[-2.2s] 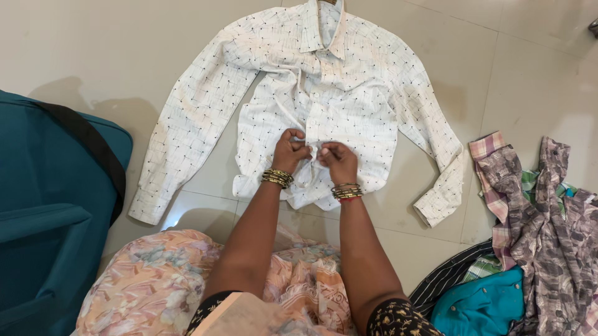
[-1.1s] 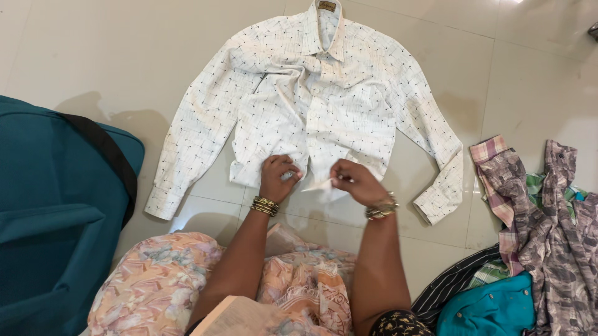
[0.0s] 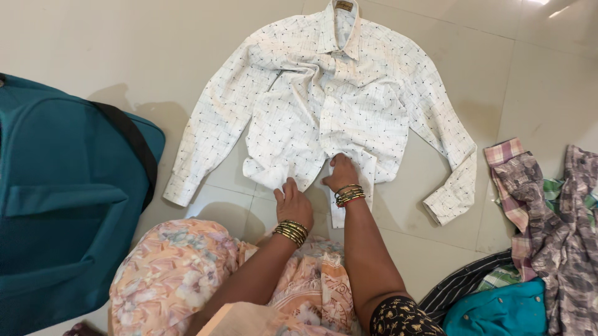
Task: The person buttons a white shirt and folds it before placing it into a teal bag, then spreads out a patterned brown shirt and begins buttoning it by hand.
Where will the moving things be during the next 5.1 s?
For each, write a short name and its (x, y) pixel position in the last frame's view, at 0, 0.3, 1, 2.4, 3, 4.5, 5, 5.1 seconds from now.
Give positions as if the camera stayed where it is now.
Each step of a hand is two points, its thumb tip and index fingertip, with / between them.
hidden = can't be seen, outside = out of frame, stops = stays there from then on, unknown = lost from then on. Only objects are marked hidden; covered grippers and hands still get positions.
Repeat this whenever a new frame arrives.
left hand: (304, 205)/(296, 194) (315, 230)/(303, 226) (314, 184)/(311, 180) (320, 177)/(320, 174) (319, 176)/(319, 173) (317, 173)/(313, 164) stops
right hand: (322, 183)/(334, 165) (328, 179)/(333, 164) (332, 174)/(334, 168) (327, 174)/(329, 164) (326, 176)/(329, 167) (318, 176)/(322, 168) (320, 180)/(325, 170) (321, 181)/(324, 170)

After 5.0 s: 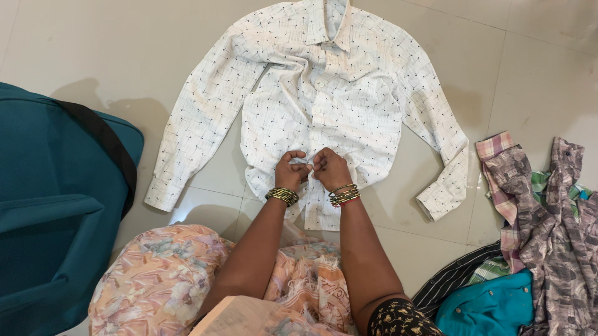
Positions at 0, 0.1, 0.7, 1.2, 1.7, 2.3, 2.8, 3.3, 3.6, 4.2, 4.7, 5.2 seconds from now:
left hand: (311, 166)/(303, 156) (311, 166)/(303, 156) (309, 169)/(302, 155) (309, 167)/(300, 156) (306, 167)/(295, 157) (308, 167)/(300, 159) (306, 167)/(296, 157) (306, 166)/(295, 158) (308, 164)/(297, 156) (311, 155)/(294, 152) (308, 157)/(289, 154) (307, 160)/(288, 156)
right hand: (313, 175)/(317, 164) (313, 175)/(317, 164) (315, 173)/(317, 163) (315, 172)/(316, 162) (317, 167)/(318, 160) (312, 168)/(316, 161) (314, 167)/(318, 160) (313, 167)/(319, 160) (314, 164)/(319, 158) (316, 156)/(322, 150) (315, 159)/(320, 152) (318, 159)/(326, 149)

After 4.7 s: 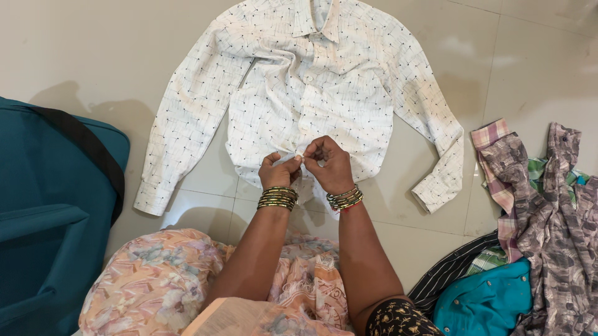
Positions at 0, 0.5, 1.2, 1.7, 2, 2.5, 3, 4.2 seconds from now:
white patterned long-sleeve shirt: (309, 100) (307, 101) (308, 100) (308, 101) (307, 101) (308, 101) (311, 118) (308, 172)
left hand: (299, 157)/(280, 154) (298, 159)/(279, 157) (298, 160)/(283, 160) (299, 161)/(286, 161) (301, 161)/(284, 157) (302, 164)/(292, 152) (299, 209)/(298, 206) (307, 190)/(307, 188)
right hand: (306, 159)/(311, 151) (308, 159)/(316, 149) (304, 161)/(304, 155) (305, 159)/(308, 153) (307, 160)/(316, 150) (310, 159)/(315, 150) (313, 156)/(321, 139) (313, 174)/(315, 161)

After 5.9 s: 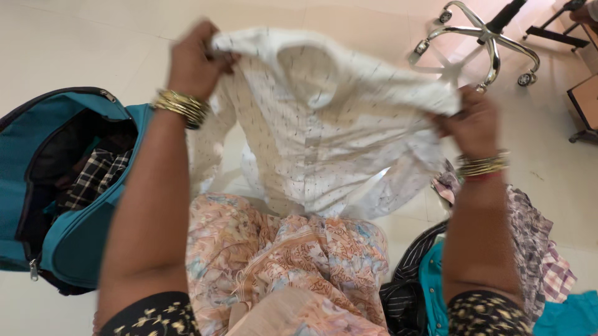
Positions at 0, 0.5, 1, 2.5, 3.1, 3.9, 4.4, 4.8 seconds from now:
white patterned long-sleeve shirt: (318, 135) (324, 135) (445, 85) (330, 138) (328, 133) (314, 153) (311, 158) (314, 166)
right hand: (432, 115)/(440, 104) (465, 98)/(467, 97) unknown

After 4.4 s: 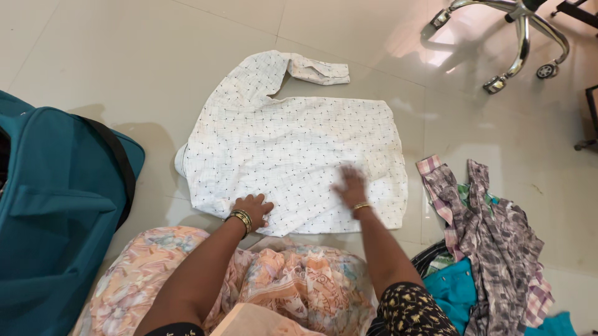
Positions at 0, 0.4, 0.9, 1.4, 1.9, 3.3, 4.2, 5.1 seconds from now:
white patterned long-sleeve shirt: (293, 164) (296, 172) (308, 174) (303, 177) (304, 174) (304, 179) (301, 176) (313, 174)
left hand: (268, 225)/(269, 212) (275, 231)/(268, 225) (281, 148)/(281, 142) (281, 110)/(278, 108) (253, 93)/(239, 85) (303, 172)/(297, 152) (301, 171)/(295, 152) (302, 173)/(288, 157)
right hand: (325, 190)/(330, 171) (347, 190)/(359, 173) (353, 199)/(364, 184) (352, 204)/(362, 189) (351, 205)/(362, 189) (350, 202)/(361, 187) (365, 115)/(366, 101) (404, 152)/(384, 133)

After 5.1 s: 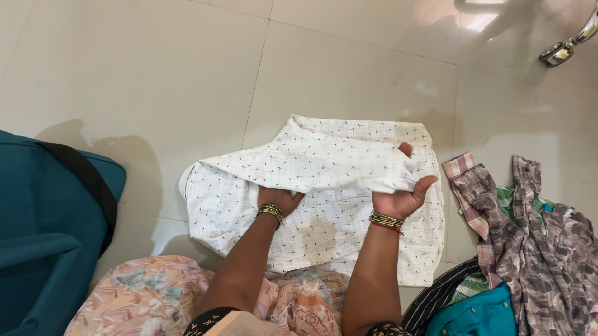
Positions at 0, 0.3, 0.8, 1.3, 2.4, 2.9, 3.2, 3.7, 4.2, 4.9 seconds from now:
white patterned long-sleeve shirt: (316, 198) (317, 198) (316, 196) (316, 195) (314, 196) (313, 195) (312, 194) (312, 195) (312, 190) (308, 183)
left hand: (306, 191)/(290, 169) (307, 188)/(292, 168) (242, 139)/(275, 127) (247, 137)/(264, 127) (251, 148)/(248, 138) (241, 135)/(237, 134) (272, 115)/(259, 96) (274, 116)/(264, 94) (272, 111)/(269, 98) (288, 167)/(270, 141)
right hand: (434, 179)/(408, 147) (429, 173)/(418, 147) (421, 175)/(414, 145) (413, 175)/(414, 166) (334, 191)/(353, 174) (332, 193)/(349, 179) (332, 193)/(348, 179) (333, 193)/(349, 179) (335, 191)/(352, 176) (334, 188)/(355, 168)

